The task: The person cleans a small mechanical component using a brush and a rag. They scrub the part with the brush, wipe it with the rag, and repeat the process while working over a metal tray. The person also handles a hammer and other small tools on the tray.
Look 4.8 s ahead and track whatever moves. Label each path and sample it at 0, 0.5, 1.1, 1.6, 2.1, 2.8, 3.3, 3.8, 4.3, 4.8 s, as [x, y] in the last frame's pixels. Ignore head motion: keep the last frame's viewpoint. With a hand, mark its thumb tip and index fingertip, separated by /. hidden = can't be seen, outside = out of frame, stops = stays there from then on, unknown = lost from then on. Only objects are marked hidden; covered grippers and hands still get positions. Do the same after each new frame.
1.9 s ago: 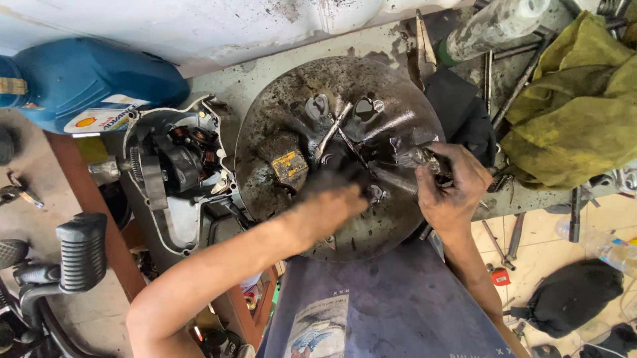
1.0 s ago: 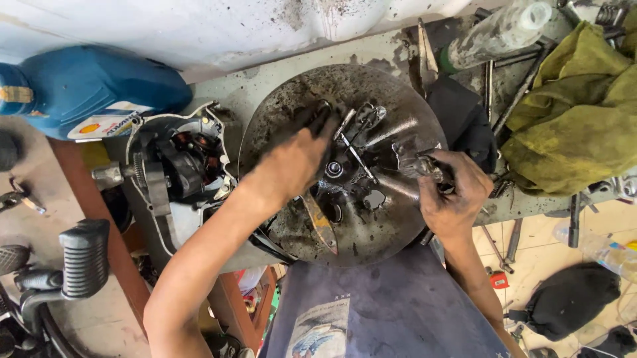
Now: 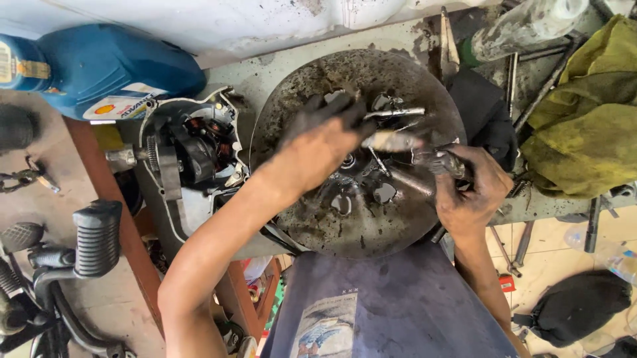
small wire brush: [445, 162] [445, 161] [447, 152] [442, 158] [448, 161] [417, 179] [408, 182] [445, 162] [414, 201] [432, 188]
yellow paintbrush: [373, 141] [342, 120] stops
small dark metal component: hidden hidden hidden hidden hidden [374, 174] [360, 181] [361, 190] [369, 211] [370, 222]
left hand: [334, 145]/[371, 135] [305, 196]/[314, 177] [340, 199]/[374, 194] [353, 206]/[359, 202] [344, 194]/[364, 194] [361, 184]/[367, 158] [355, 194]/[335, 141] [354, 202]/[342, 174] [356, 222]/[352, 201] [354, 231]/[357, 208]
right hand: [439, 164]/[454, 154] [438, 162]/[450, 153] [437, 153]/[448, 150] [434, 162]/[451, 148] [437, 164]/[453, 148] [425, 182]/[439, 170] [434, 187]/[446, 166] [453, 177]/[462, 159] [436, 203]/[439, 175] [463, 193]/[469, 165]

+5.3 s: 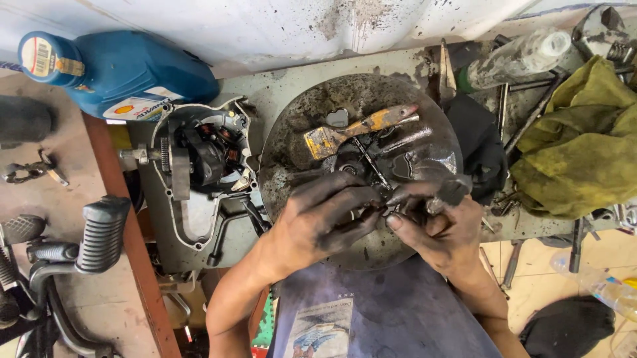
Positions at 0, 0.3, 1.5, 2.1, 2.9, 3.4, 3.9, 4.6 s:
small wire brush: [436, 204] [430, 198] [411, 229] [420, 211] [402, 200] [404, 200] [421, 212] [407, 208]
small dark metal component: [384, 210] [384, 208] [364, 219] [352, 204] [344, 205] [345, 206] [364, 209] [349, 209]
left hand: [373, 224]/[374, 196] [375, 228]/[376, 198] [351, 229]/[353, 207] [341, 214]/[339, 189] [338, 209]/[334, 194] [337, 208]/[336, 198] [353, 212]/[353, 200] [339, 213]/[337, 201]
right hand: [394, 218]/[400, 194] [386, 216]/[393, 194] [435, 243]/[429, 200] [447, 210]/[456, 188] [423, 204]/[433, 184] [424, 202]/[431, 185] [427, 221]/[423, 193] [428, 210]/[429, 186]

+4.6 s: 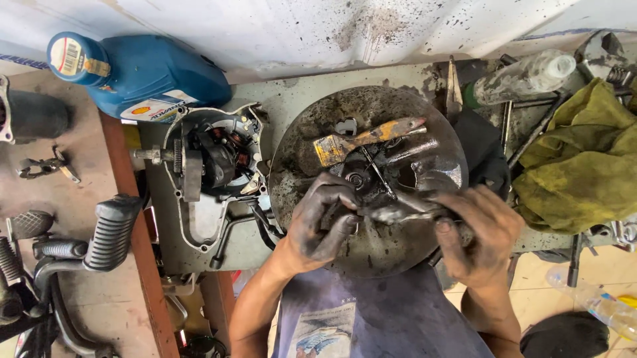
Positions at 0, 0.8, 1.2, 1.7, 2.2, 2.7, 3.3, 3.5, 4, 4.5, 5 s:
small wire brush: [416, 214] [388, 218] [415, 213] [406, 217] [399, 218] [400, 219] [411, 206] [398, 216] [411, 207] [412, 212] [405, 223]
small dark metal component: [361, 212] [364, 217] [367, 213] [366, 213] [360, 214] [359, 213] [361, 210] [355, 214] [364, 217] [360, 227] [360, 227]
left hand: [351, 215]/[350, 203] [359, 222]/[362, 202] [358, 220]/[357, 203] [362, 218]/[362, 201] [357, 217]/[356, 203] [353, 217]/[353, 200] [353, 216]/[352, 202] [351, 216]/[349, 203] [356, 220]/[352, 210] [345, 233]/[348, 215] [348, 236]/[349, 225]
right hand: [437, 216]/[439, 193] [415, 222]/[421, 191] [439, 215]/[443, 189] [434, 217]/[433, 192] [429, 221]/[433, 192] [423, 217]/[430, 191] [429, 212]/[440, 186] [429, 217]/[435, 191] [429, 212]/[437, 187] [431, 218]/[436, 193] [423, 230]/[430, 200]

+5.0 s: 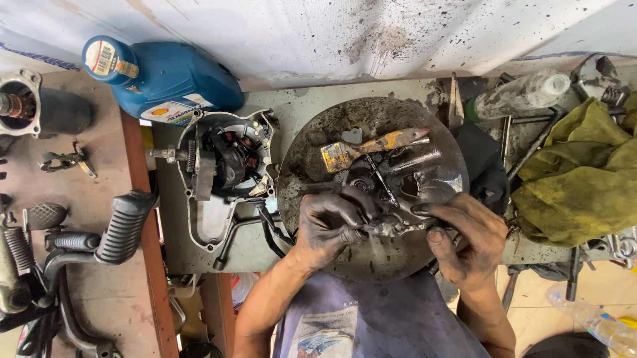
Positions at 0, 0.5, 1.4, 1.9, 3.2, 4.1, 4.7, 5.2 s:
small wire brush: [410, 227] [410, 227] [417, 222] [423, 215] [409, 217] [422, 217] [407, 213] [422, 193]
small dark metal component: [367, 229] [370, 229] [370, 221] [370, 215] [369, 218] [362, 213] stops
left hand: [356, 237]/[356, 227] [366, 231]/[343, 182] [364, 226]/[341, 174] [362, 220]/[337, 180] [366, 224]/[358, 211] [356, 217]/[347, 204] [360, 220]/[346, 193] [361, 218]/[338, 187]
right hand: [428, 233]/[434, 205] [428, 230]/[438, 204] [434, 229]/[447, 204] [442, 217]/[453, 199] [424, 226]/[433, 199] [432, 225]/[443, 202] [428, 218]/[439, 199] [435, 201]/[447, 189]

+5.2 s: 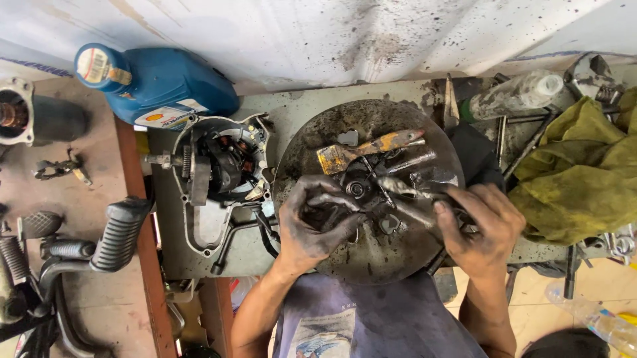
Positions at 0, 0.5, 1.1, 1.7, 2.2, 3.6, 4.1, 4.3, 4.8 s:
small wire brush: [420, 194] [383, 233] [558, 241] [553, 231] [468, 189] [472, 193] stops
short thick metal shaft: [410, 143] [410, 143] [410, 143] [410, 143] [410, 143] [390, 203] [411, 209] stops
left hand: [360, 219]/[336, 189] [371, 247]/[370, 207] [410, 288]/[442, 257] [386, 259]/[415, 225] [328, 204]/[347, 155] [351, 198]/[374, 184] [341, 168]/[363, 142] [343, 182]/[359, 167] [357, 213]/[376, 202]
right hand: [433, 202]/[445, 190] [395, 238]/[408, 215] [532, 245]/[537, 249] [532, 233]/[536, 236] [456, 188]/[473, 178] [455, 183]/[467, 178] stops

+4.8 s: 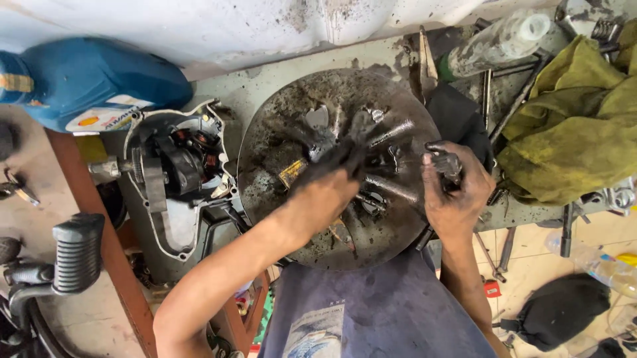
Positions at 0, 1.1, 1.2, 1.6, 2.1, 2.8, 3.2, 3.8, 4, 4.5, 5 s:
small wire brush: [446, 164] [446, 165] [445, 162] [447, 165] [448, 165] [446, 167] [443, 166] [442, 165] [445, 169] [364, 231] [327, 237]
yellow paintbrush: [299, 179] [299, 179] [299, 179] [299, 179] [299, 179] [299, 179] [299, 179] [299, 179] [299, 179] [299, 179] [318, 195]
short thick metal shaft: [367, 201] [367, 201] [367, 201] [367, 201] [367, 201] [367, 201] [372, 214] [349, 226] [248, 253] hidden hidden
left hand: [333, 196]/[352, 181] [345, 193]/[385, 165] [336, 171]/[376, 142] [337, 176]/[380, 153] [320, 199]/[343, 187] [323, 211]/[354, 203] [344, 225]/[366, 220] [348, 222]/[362, 218] [335, 213]/[355, 186] [265, 205]/[255, 195] [259, 205]/[247, 195]
right hand: [428, 157]/[440, 149] [429, 155]/[440, 149] [428, 154]/[439, 149] [427, 156]/[442, 149] [429, 154]/[441, 149] [425, 157]/[438, 150] [425, 157]/[436, 151] [422, 156]/[431, 155] [424, 158]/[430, 158] [365, 208]/[367, 193] [353, 239]/[353, 202]

